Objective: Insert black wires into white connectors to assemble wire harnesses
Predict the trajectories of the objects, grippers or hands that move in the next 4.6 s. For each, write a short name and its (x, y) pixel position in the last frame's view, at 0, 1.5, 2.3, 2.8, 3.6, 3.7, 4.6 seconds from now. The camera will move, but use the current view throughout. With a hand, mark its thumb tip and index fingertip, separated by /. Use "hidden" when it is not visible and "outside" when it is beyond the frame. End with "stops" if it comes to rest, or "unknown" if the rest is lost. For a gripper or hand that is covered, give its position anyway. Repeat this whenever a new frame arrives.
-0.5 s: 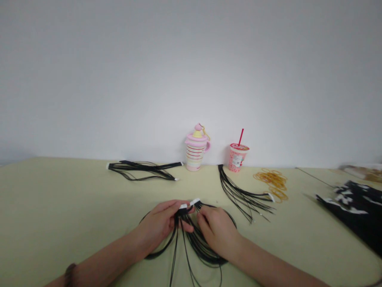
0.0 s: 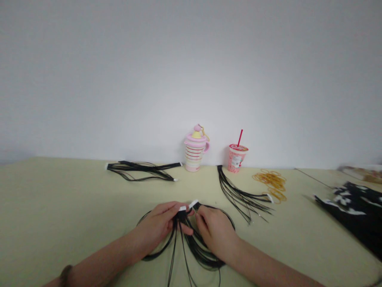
left hand: (184, 205)/(195, 208) (180, 202)/(186, 199) (179, 200)/(186, 199) (181, 202)/(188, 202) stops
right hand: (198, 215)/(196, 222) (192, 236)/(185, 233) (239, 164)/(236, 164) (206, 206)/(207, 216) (206, 219)/(208, 230) (206, 218)/(208, 230) (201, 218)/(202, 226)

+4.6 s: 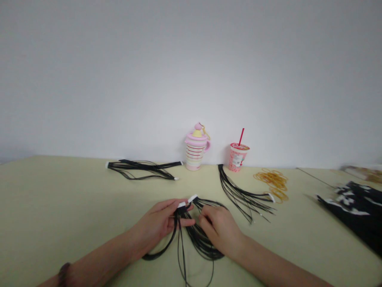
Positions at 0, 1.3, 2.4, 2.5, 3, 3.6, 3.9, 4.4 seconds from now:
left hand: (181, 202)/(190, 201) (187, 210)/(196, 213) (190, 206)/(201, 209) (189, 207)/(200, 208) (180, 201)/(188, 199) (183, 201)/(192, 200) stops
right hand: (202, 217)/(203, 225) (202, 213)/(203, 221) (201, 204)/(201, 215) (201, 204)/(202, 213) (202, 223)/(193, 216) (186, 230)/(182, 229) (186, 227)/(183, 226) (186, 222)/(191, 231)

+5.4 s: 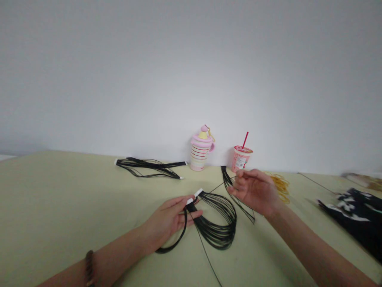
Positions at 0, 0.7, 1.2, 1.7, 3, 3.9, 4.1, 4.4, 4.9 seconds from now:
black wire harness with white connectors: (194, 212) (193, 212) (193, 212) (193, 212) (196, 216) (196, 220) (197, 218) (195, 215) (193, 211)
left hand: (190, 200)/(195, 197) (189, 199)/(194, 196) (189, 200)/(196, 200) (189, 199)/(196, 199) (195, 205)/(206, 207) (199, 206)/(208, 206) (198, 206)/(208, 206) (192, 203)/(198, 201) (191, 202)/(197, 202)
right hand: (243, 173)/(240, 175) (209, 203)/(211, 211) (207, 215)/(207, 224) (208, 212)/(208, 223) (204, 214)/(200, 223) (206, 210)/(206, 215) (208, 209)/(209, 215) (210, 211)/(209, 207) (203, 228)/(197, 231)

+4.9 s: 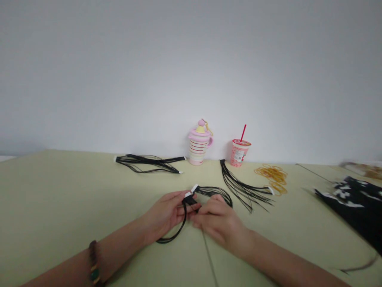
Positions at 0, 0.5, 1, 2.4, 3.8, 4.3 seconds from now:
black wire harness with white connectors: (192, 203) (194, 206) (195, 207) (195, 211) (196, 213) (194, 211)
left hand: (189, 194)/(195, 194) (191, 196)/(197, 196) (192, 195)/(199, 194) (195, 198)/(201, 193) (198, 203)/(205, 195) (197, 203)/(203, 195)
right hand: (201, 218)/(195, 221) (272, 144)/(268, 144) (237, 168)/(237, 173) (208, 204)/(210, 214) (204, 202)/(205, 212) (205, 204)/(203, 193)

